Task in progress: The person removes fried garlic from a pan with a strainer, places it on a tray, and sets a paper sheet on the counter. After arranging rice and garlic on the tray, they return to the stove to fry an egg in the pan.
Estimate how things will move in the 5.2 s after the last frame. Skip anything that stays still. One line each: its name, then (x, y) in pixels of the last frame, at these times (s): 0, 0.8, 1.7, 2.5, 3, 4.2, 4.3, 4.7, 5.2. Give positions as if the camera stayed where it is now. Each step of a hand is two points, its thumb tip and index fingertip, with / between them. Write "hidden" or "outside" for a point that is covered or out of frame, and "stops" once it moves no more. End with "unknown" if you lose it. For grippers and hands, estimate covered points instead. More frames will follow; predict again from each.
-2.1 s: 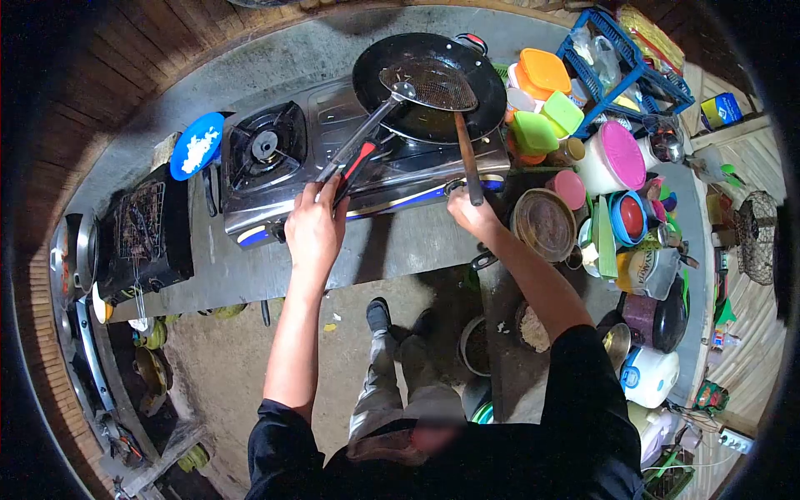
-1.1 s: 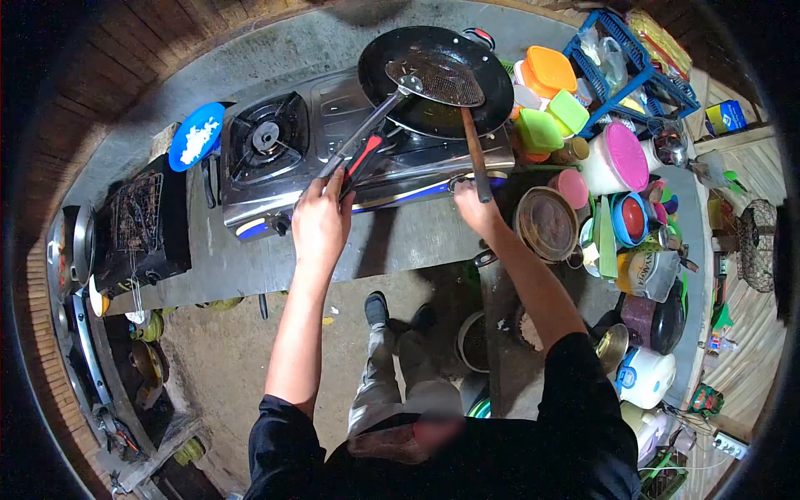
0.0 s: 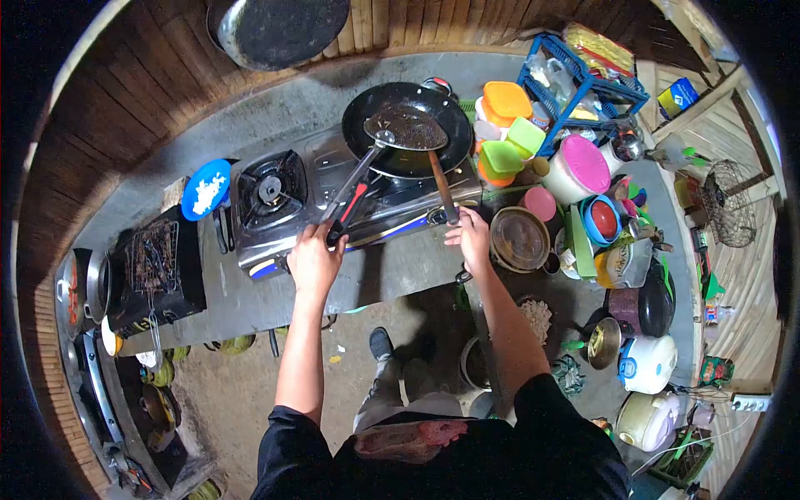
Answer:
metal mesh strainer with long handle: (385, 137) (384, 117) (388, 97) (400, 97) (418, 93) (419, 89) (418, 88) (412, 71) (373, 85)
spatula with wooden handle: (439, 174) (456, 161) (449, 159) stops
left hand: (344, 240)/(328, 224) (323, 183)/(317, 180) (332, 154)/(328, 148) (330, 157)/(324, 148) (348, 151)/(339, 141) (353, 129)/(339, 129) (352, 122)/(338, 125) (333, 125)/(325, 130) (305, 165)/(300, 170)
right hand: (455, 212)/(455, 211) (473, 198)/(479, 177) (468, 199)/(476, 178) (469, 191)/(480, 174) (465, 194)/(477, 175) (465, 196)/(478, 173) (468, 195)/(478, 173) (475, 197)/(481, 174) (482, 198)/(485, 179)

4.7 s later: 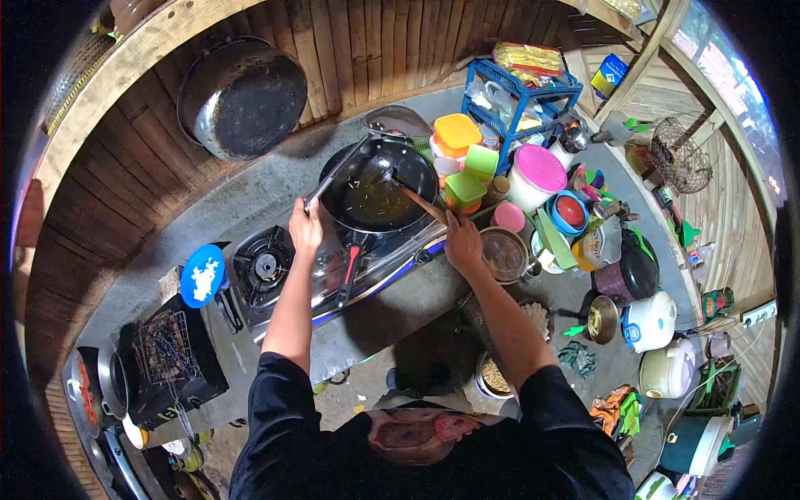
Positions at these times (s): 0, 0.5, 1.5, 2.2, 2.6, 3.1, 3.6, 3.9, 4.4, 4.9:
metal mesh strainer with long handle: (371, 134) (340, 154) (326, 164) (332, 186) stops
round brown tray of white food pieces: (536, 320) (536, 320) (536, 320) (536, 320) (536, 320) (536, 320) (536, 320) (535, 327) (530, 331) (530, 354)
left hand: (315, 199)/(307, 204) (297, 239)/(293, 244) (303, 239)/(295, 240) (307, 283)/(293, 273) (397, 377)/(395, 373) (436, 385)/(434, 377) (502, 351)/(497, 337) (508, 339)/(501, 323) (503, 345)/(497, 333) (498, 376)/(491, 365)
right hand: (451, 232)/(452, 210) (458, 230)/(456, 213) (444, 228)/(449, 205) (458, 269)/(459, 252) (473, 374)/(471, 368) (519, 371)/(521, 364) (542, 350)/(550, 338) (544, 340)/(551, 333) (541, 342)/(541, 337) (543, 357)/(542, 347)

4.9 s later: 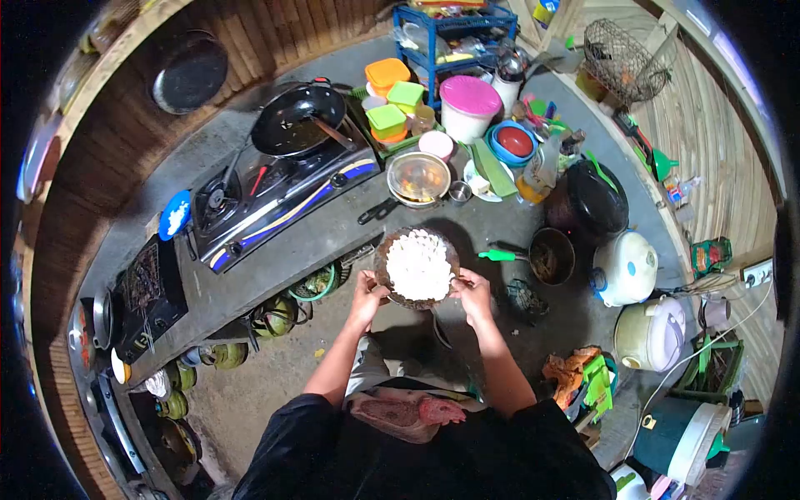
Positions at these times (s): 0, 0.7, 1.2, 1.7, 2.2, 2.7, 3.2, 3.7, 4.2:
round brown tray of white food pieces: (418, 265) (301, 154) (246, 130) (245, 122) (246, 117) (245, 119) stops
left hand: (386, 290)/(378, 276) (272, 177)/(268, 160) (226, 148)/(227, 138) (225, 140)/(225, 133) (230, 134)/(228, 128) (230, 137)/(227, 133) stops
right hand: (453, 280)/(454, 270) (354, 136)/(358, 112) (278, 124)/(270, 111) (272, 127)/(262, 108) (271, 122)/(261, 112) (264, 125)/(259, 115) (263, 127)/(258, 118) (260, 128)/(255, 119) (260, 118)/(256, 109)

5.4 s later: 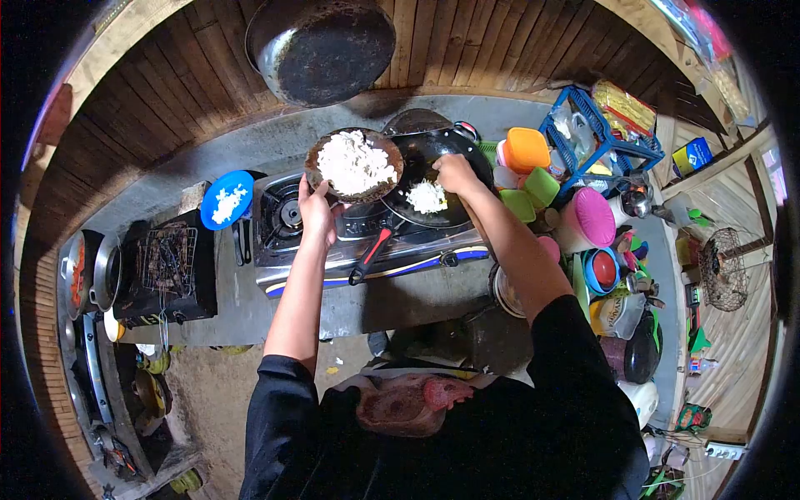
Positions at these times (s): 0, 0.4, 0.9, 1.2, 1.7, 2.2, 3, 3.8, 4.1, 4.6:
metal mesh strainer with long handle: (402, 122) (402, 122) (402, 122) (402, 122) (402, 122) (402, 122) (402, 122) (402, 122) (402, 122) (388, 132)
spatula with wooden handle: (474, 220) (474, 220) (474, 220) (474, 220) (474, 220) (474, 220) (474, 220) (474, 220) (472, 213) (464, 197)
round brown tray of white food pieces: (354, 165) (364, 164) (423, 198) (463, 248) (510, 362) (505, 374) (509, 350) (507, 359) stops
left hand: (325, 182)/(313, 168) (332, 179)/(322, 165) (381, 210)/(376, 187) (421, 255)/(416, 226) (473, 363)/(472, 336) (478, 374)/(477, 356) (484, 356)/(485, 338) (427, 298)/(430, 286) (349, 217)/(345, 205) (348, 192)/(333, 179)
right hand: (439, 174)/(433, 169) (447, 161)/(446, 162) (476, 209)/(476, 195) (508, 273)/(519, 253) (531, 389)/(544, 372) (517, 397)/(526, 387) (519, 371)/(527, 361) (522, 312)/(532, 299) (493, 260)/(501, 244) (483, 237)/(486, 218)

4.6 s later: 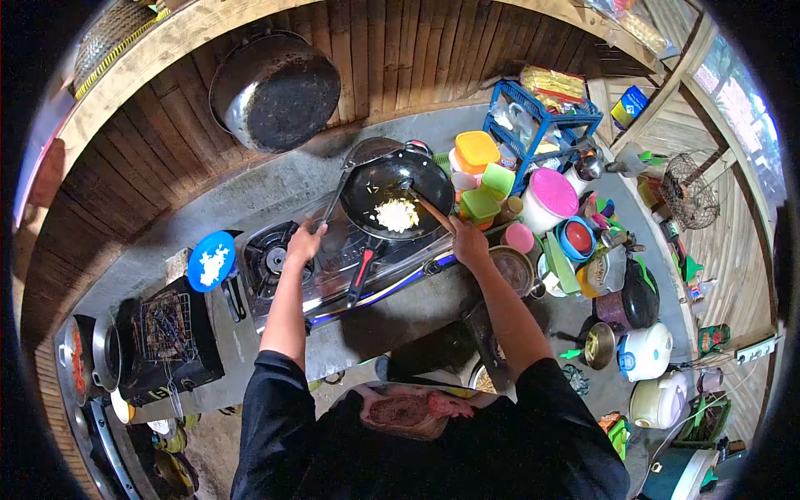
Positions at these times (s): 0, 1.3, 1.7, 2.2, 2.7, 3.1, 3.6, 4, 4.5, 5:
metal mesh strainer with long handle: (349, 164) (346, 169) (343, 175) (352, 187) (349, 185) (347, 182) (352, 183) (352, 181) (354, 179) (368, 175)
spatula with wooden handle: (430, 207) (441, 221) (414, 193) (444, 224) (438, 219) (436, 219) (430, 216) (426, 209) (419, 203) (437, 201)
left hand: (325, 226)/(308, 219) (325, 254)/(318, 254) (337, 261)/(330, 263) (339, 269)/(331, 272) (336, 265)/(329, 269) (333, 264)/(326, 262) (334, 265)/(328, 259) (335, 263)/(327, 256) (337, 262)/(332, 256) (348, 262)/(345, 257)
right hand: (456, 236)/(455, 219) (476, 243)/(468, 228) (443, 216)/(436, 207) (487, 245)/(475, 231) (473, 246)/(465, 229) (466, 245)/(459, 228) (463, 239)/(456, 223) (450, 228)/(445, 215) (444, 224)/(441, 212) (458, 223)/(456, 213)

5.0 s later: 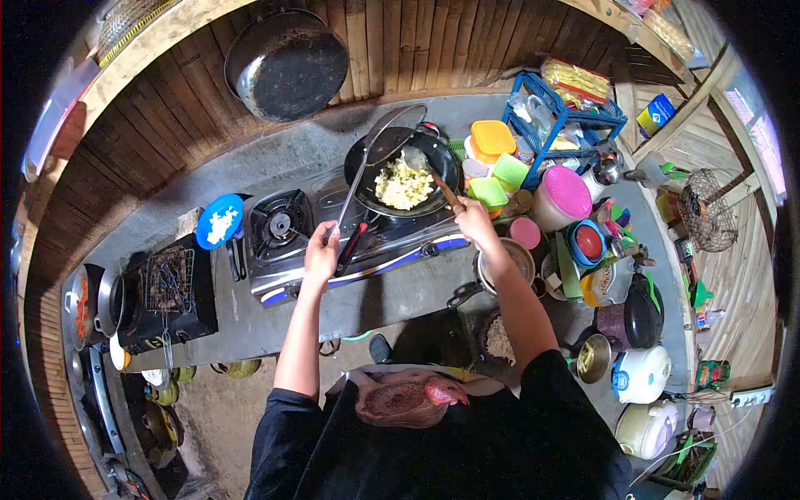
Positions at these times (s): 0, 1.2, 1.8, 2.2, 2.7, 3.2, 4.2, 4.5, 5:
metal mesh strainer with long handle: (368, 149) (375, 153) (371, 151) (356, 151) (348, 159) stops
spatula with wooden handle: (441, 184) (445, 186) (443, 186) (444, 188) (423, 205) (456, 204) (449, 196) (435, 201) (444, 199)
right hand: (456, 206)/(456, 197) (460, 215)/(462, 198) (458, 221)/(459, 202) (457, 215)/(460, 196) (453, 227)/(444, 209) (483, 223)/(478, 209) (471, 219)/(468, 201) (460, 224)/(457, 207) (462, 219)/(464, 208)

